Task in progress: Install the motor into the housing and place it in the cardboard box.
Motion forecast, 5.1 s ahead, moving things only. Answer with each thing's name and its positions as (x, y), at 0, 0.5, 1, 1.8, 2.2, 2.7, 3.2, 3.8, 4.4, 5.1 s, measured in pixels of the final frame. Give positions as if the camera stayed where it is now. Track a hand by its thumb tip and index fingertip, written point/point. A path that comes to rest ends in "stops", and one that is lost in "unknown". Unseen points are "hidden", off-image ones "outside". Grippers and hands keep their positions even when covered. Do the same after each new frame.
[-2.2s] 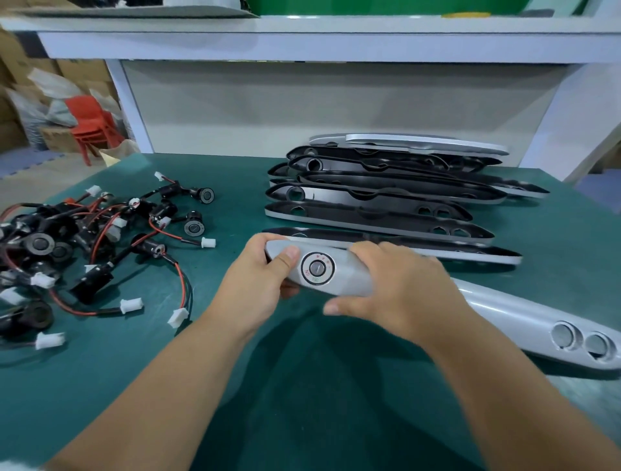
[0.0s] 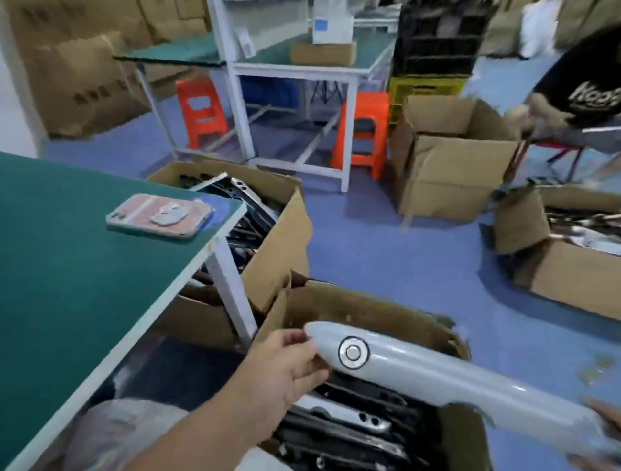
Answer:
silver housing with fitted motor: (466, 390) (328, 392) hidden hidden hidden hidden hidden hidden hidden hidden
left hand: (316, 345)/(316, 339) (206, 382)/(215, 355) unknown
right hand: outside (446, 395)/(462, 355) outside outside outside outside outside outside outside unknown

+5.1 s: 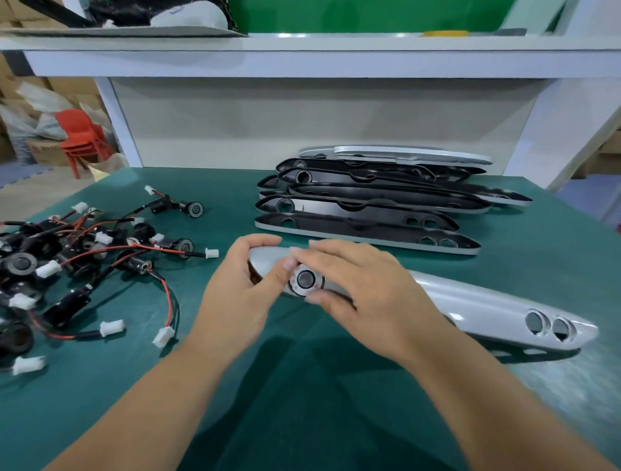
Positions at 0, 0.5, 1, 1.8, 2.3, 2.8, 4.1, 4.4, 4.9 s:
long silver housing: (425, 294) (419, 296) (420, 296) (429, 299) (436, 302) (443, 310) (384, 304) (385, 320) outside
black motor with wire: (306, 280) (306, 274) (309, 276) (314, 281) (313, 282) (318, 288) (280, 279) (274, 297) outside
left hand: (292, 259)/(283, 242) (289, 271)/(285, 224) (301, 274)/(289, 225) (302, 277)/(294, 245) (306, 276)/(290, 246) (288, 270)/(297, 258) (280, 283)/(260, 246) (276, 302)/(256, 265) unknown
right hand: (307, 289)/(294, 243) (297, 283)/(306, 249) (287, 302)/(314, 256) (312, 289)/(329, 255) (305, 286)/(339, 266) (303, 308)/(342, 281) (495, 375)/(499, 317) (501, 392)/(506, 325) unknown

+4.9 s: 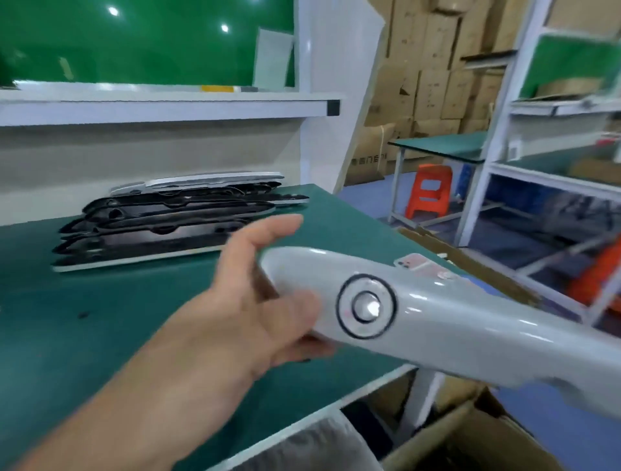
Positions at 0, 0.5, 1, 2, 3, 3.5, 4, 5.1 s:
long silver housing: (263, 397) outside outside hidden hidden hidden hidden hidden
long silver housing: (150, 254) hidden hidden (158, 242) (126, 305) (128, 289) (150, 269) (105, 287)
black motor with wire: (190, 395) outside outside hidden hidden hidden hidden hidden

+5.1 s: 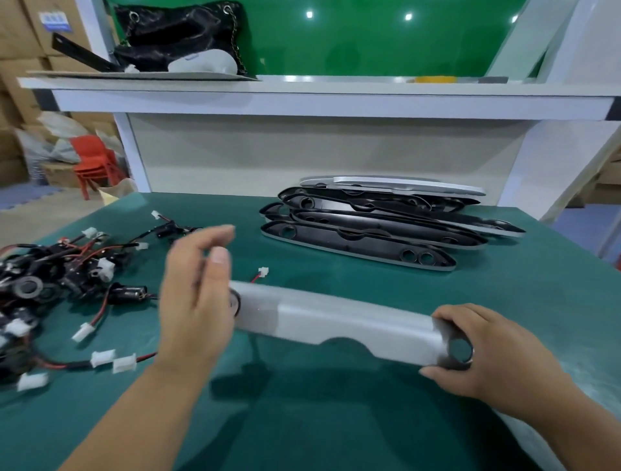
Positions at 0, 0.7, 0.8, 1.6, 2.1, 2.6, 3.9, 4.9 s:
long silver housing: (335, 324) (370, 319) (387, 327) (399, 336) (407, 346) (415, 346) (443, 360) (390, 337)
black motor with wire: (230, 303) (283, 292) (291, 297) (292, 300) (296, 308) (297, 308) (308, 330) (263, 323)
left hand: (217, 249)/(233, 227) (273, 288)/(286, 275) (282, 294)/(295, 280) (283, 291)/(302, 279) (289, 289)/(299, 288) (296, 293)/(296, 290) (298, 319)/(290, 306) (265, 316)/(250, 302)
right hand: (422, 382)/(427, 333) (351, 338)/(345, 282) (300, 326)/(293, 272) (260, 317)/(292, 287) (288, 317)/(299, 282) (284, 311)/(314, 300) (287, 342)/(329, 330) (348, 359)/(369, 316)

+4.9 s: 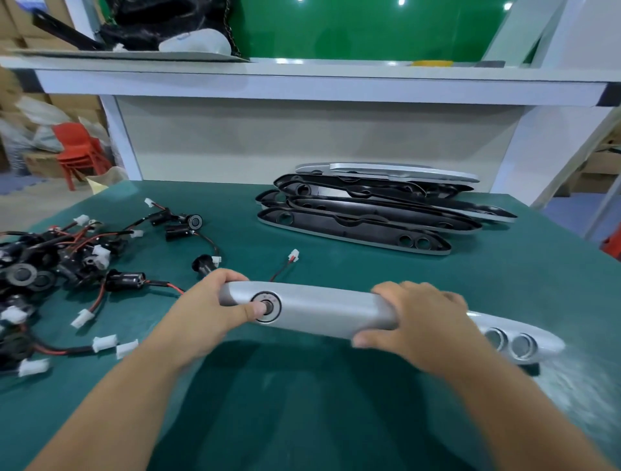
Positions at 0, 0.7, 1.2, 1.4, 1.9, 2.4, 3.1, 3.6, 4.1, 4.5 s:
long silver housing: (390, 319) (372, 316) (376, 324) (395, 321) (500, 327) outside hidden outside hidden hidden
black motor with wire: (265, 307) (256, 305) (254, 315) (261, 309) (331, 278) outside outside outside hidden hidden
left hand: (267, 301)/(252, 287) (258, 294)/(240, 281) (256, 317)/(238, 287) (256, 307)/(243, 271) (323, 272)/(314, 238) unknown
right hand: (351, 340)/(369, 299) (479, 362)/(483, 325) (486, 373)/(487, 317) (519, 376)/(528, 319) outside unknown

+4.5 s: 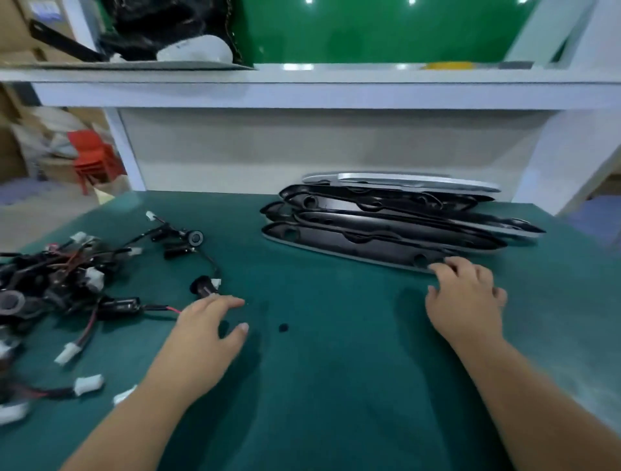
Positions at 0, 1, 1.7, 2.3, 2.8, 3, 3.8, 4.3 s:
long silver housing: (357, 248) (406, 332) (373, 340) (360, 326) (364, 310) (364, 307) (401, 320) (418, 338)
black motor with wire: (204, 287) (195, 289) (157, 248) (198, 256) (227, 262) (234, 265) (280, 278) (289, 293)
left hand: (246, 320)/(244, 296) (208, 291)/(194, 269) (186, 241)/(145, 230) (216, 255)/(228, 245) (248, 256)/(196, 226) (259, 266)/(238, 250) (266, 283)/(263, 265) (271, 307)/(269, 282)
right hand: (434, 285)/(433, 262) (495, 396)/(496, 340) (479, 394)/(473, 341) (463, 393)/(461, 330) (470, 381)/(476, 323) (474, 385)/(475, 321) (408, 350)/(389, 301) (285, 306)/(278, 267)

